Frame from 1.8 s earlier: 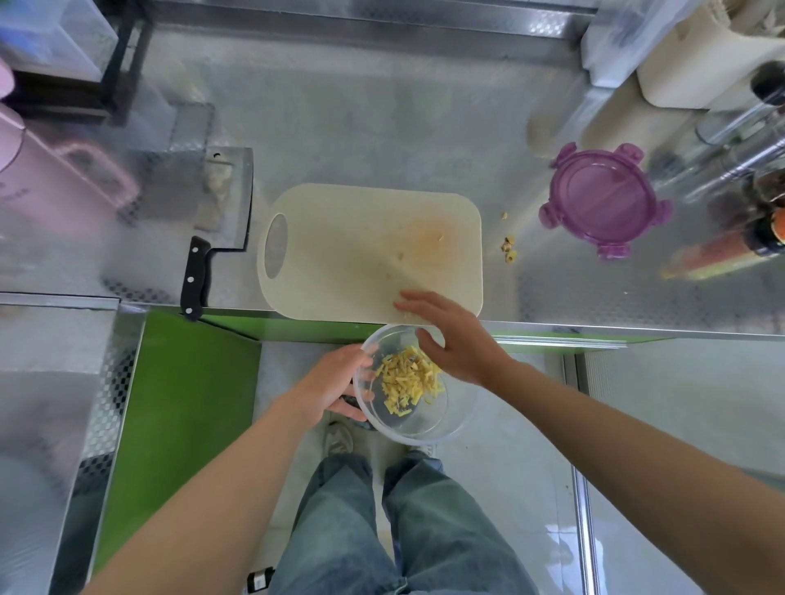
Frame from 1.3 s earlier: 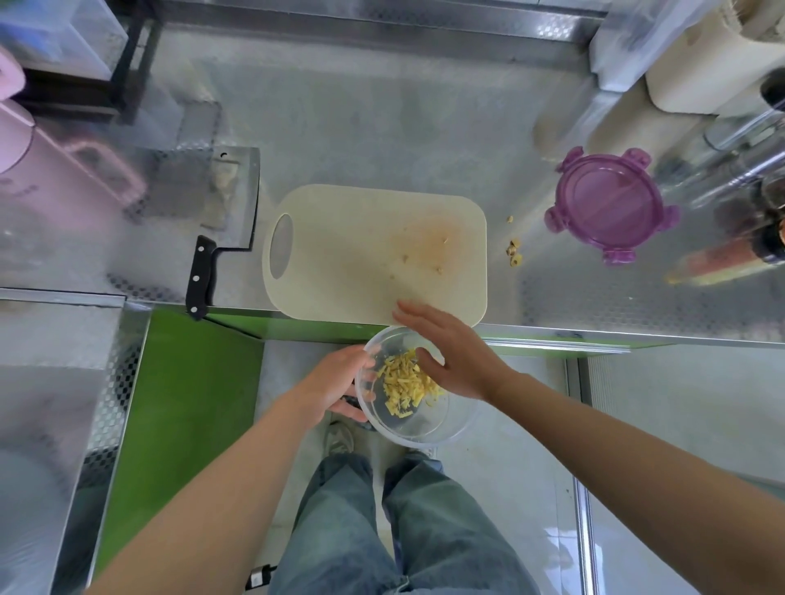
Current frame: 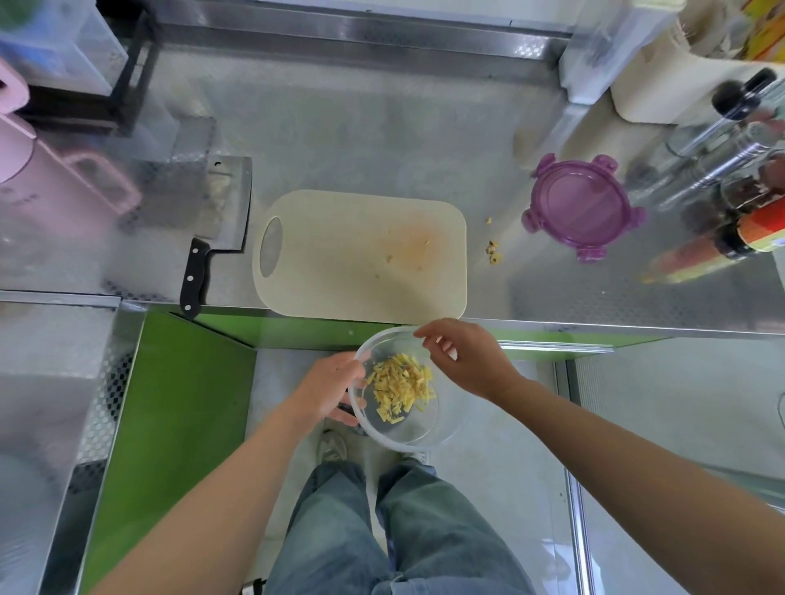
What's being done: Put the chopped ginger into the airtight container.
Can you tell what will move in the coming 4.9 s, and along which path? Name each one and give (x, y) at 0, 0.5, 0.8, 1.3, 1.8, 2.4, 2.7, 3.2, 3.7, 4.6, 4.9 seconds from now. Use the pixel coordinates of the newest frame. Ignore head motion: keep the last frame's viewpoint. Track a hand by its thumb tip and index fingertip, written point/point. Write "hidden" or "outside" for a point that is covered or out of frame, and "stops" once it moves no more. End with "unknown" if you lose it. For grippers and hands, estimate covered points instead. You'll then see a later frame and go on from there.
clear round plastic container with chopped ginger: (408, 389) (473, 342) (505, 320) (517, 263) (554, 217) (583, 203) (597, 231) (604, 239) stops
purple round snap-lock lid: (581, 205) (581, 205) (581, 205) (581, 205) (595, 221) (740, 165) (685, 145) (589, 230) (593, 236) stops
left hand: (360, 371)/(372, 364) (419, 337)/(434, 331) (454, 312)/(467, 301) (469, 260)/(480, 257) (509, 219)/(520, 220) (542, 220)/(539, 216) (575, 240)/(557, 239) (574, 238)/(561, 250) (578, 243)/(528, 208) (614, 223)/(566, 204) (609, 210)/(596, 181)
right hand: (431, 338)/(417, 337) (517, 338)/(517, 326) (570, 307)/(546, 320) (589, 273)/(582, 259) (596, 267)/(587, 259) (760, 180)/(776, 186) (771, 172)/outside (670, 234)/(672, 225) (653, 252)/(665, 247) (633, 220)/(638, 187) (662, 203)/(631, 180)

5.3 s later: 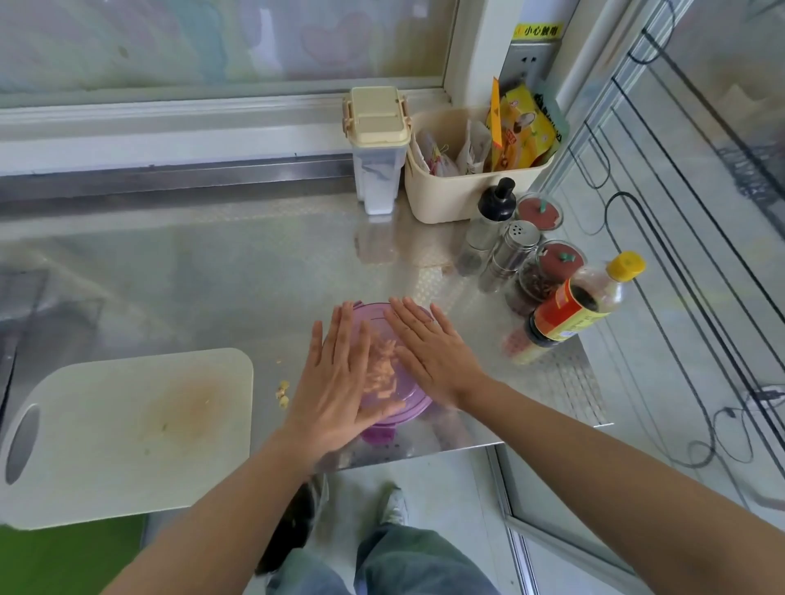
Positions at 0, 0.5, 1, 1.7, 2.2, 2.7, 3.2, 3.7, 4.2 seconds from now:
left hand: (404, 393)/(362, 322) (405, 436)/(352, 340) (405, 406)/(350, 335) (402, 381)/(327, 320) (391, 349)/(341, 296) (387, 344)/(331, 305) (380, 368)/(317, 326) (380, 369)/(307, 332) (348, 367)/(329, 380)
right hand: (397, 342)/(387, 306) (379, 356)/(363, 320) (390, 347)/(398, 303) (402, 320)/(412, 311) (395, 328)/(396, 293) (392, 326)/(401, 287) (412, 370)/(452, 391) (411, 368)/(447, 370) (382, 435)/(382, 349)

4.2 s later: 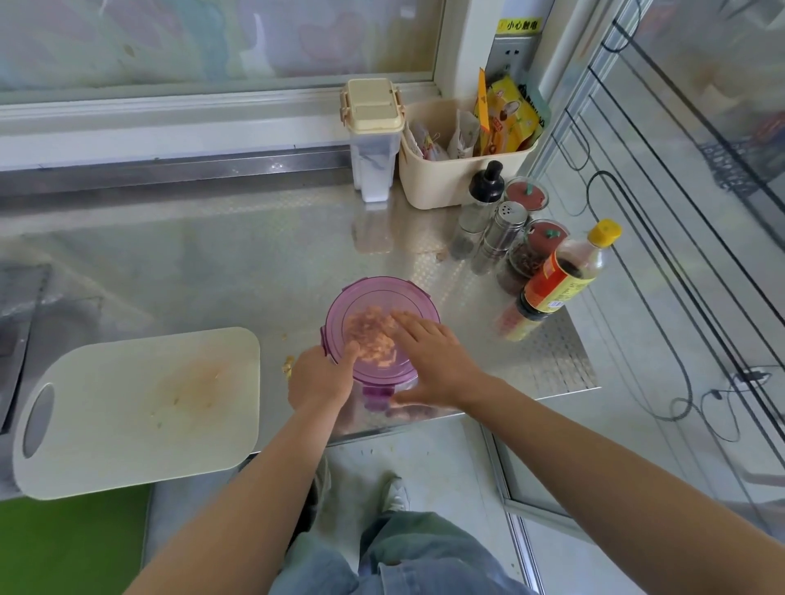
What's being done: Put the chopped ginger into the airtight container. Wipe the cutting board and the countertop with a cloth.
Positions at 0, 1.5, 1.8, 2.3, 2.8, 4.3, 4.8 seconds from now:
clear round plastic container with chopped ginger: (381, 339) (472, 283) stops
purple round snap-lock lid: (381, 331) (477, 270) stops
left hand: (352, 338)/(333, 353) (396, 358)/(387, 358) (378, 362)/(375, 365) (254, 407)/(263, 409) (41, 497)/(43, 456) (107, 477)/(82, 432) (114, 486)/(85, 433)
right hand: (386, 398)/(383, 319) (477, 291)/(484, 306) (423, 352)/(428, 347) (371, 367)/(373, 355) (146, 483)/(133, 441) (163, 416)/(171, 376) (136, 487)/(148, 440)

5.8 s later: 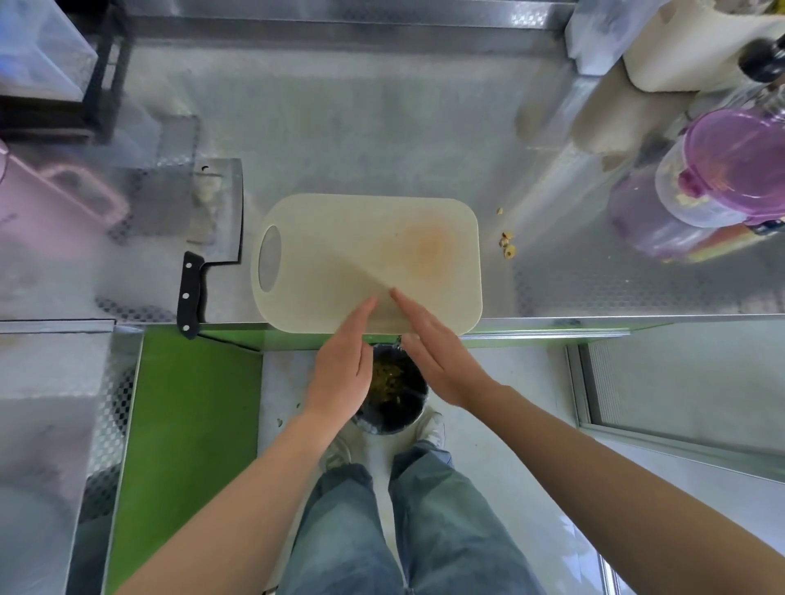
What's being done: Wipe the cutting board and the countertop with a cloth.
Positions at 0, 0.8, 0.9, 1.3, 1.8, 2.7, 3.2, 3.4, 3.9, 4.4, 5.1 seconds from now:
left hand: (362, 336)/(370, 292) (344, 325)/(348, 288) (344, 325)/(347, 288) (341, 321)/(326, 280) (380, 333)/(381, 288) (348, 323)/(339, 279) (349, 323)/(342, 282) (349, 324)/(342, 281) (353, 327)/(345, 285) (355, 327)/(322, 273) (356, 324)/(319, 269)
right hand: (406, 331)/(401, 289) (397, 329)/(383, 307) (401, 349)/(383, 344) (432, 306)/(434, 271) (404, 329)/(396, 295) (403, 353)/(383, 340) (417, 331)/(404, 304) (411, 357)/(389, 333) (424, 290)/(424, 250) (395, 246)/(396, 211) (394, 363)/(372, 325)

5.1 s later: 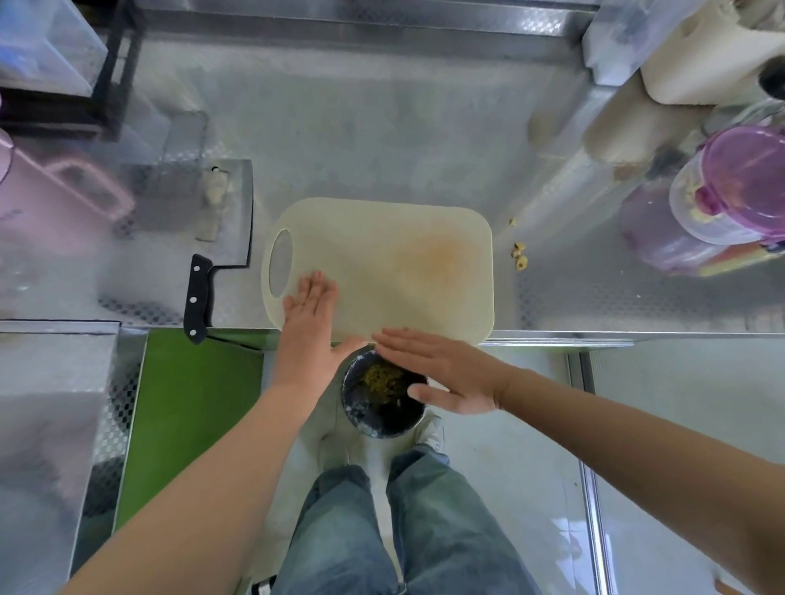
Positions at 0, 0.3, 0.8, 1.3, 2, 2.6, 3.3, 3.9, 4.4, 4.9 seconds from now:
left hand: (364, 333)/(329, 276) (365, 334)/(329, 274) (364, 334)/(330, 275) (364, 334)/(329, 275) (356, 338)/(329, 276) (350, 338)/(329, 277) (343, 352)/(328, 311) (203, 311)/(204, 334) unknown
right hand: (404, 375)/(381, 335) (410, 380)/(389, 337) (417, 333)/(417, 290) (406, 384)/(384, 343) (384, 335)/(377, 286) (401, 365)/(384, 328) (422, 340)/(404, 306) (324, 268)/(329, 261) outside unknown

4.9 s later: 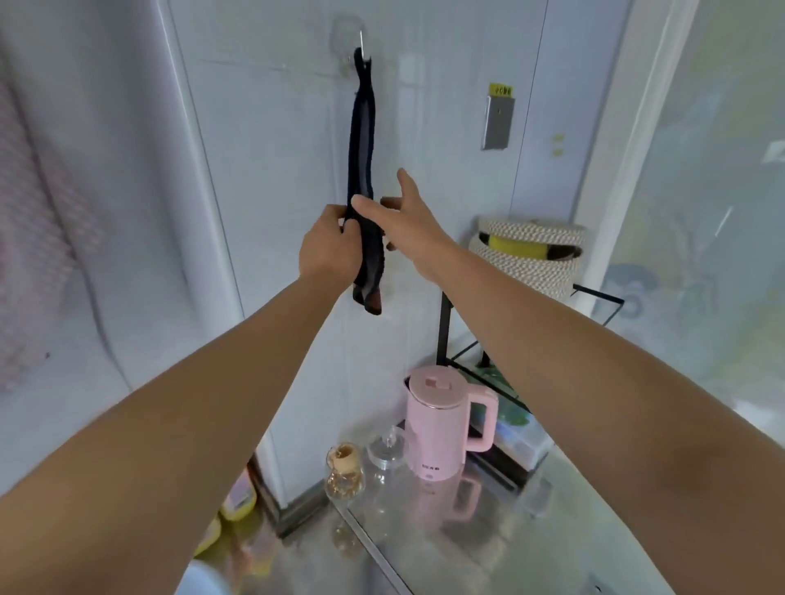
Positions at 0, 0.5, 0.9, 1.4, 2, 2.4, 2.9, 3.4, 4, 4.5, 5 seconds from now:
dark grey and rust-red cloth: (364, 196) (368, 147) (381, 102) (378, 81) (431, 249) (588, 433) outside outside outside outside outside
left hand: (347, 220)/(352, 211) (330, 143)/(336, 147) (350, 127)/(361, 131) (327, 97)/(337, 96) (418, 242)/(415, 255) (598, 437)/(607, 433) outside outside outside outside outside
right hand: (354, 198)/(401, 172) (390, 80)/(383, 60) (402, 43)/(397, 24) (383, 4)/(387, 15) (435, 180)/(439, 198) (575, 368)/(582, 379) outside outside outside outside outside

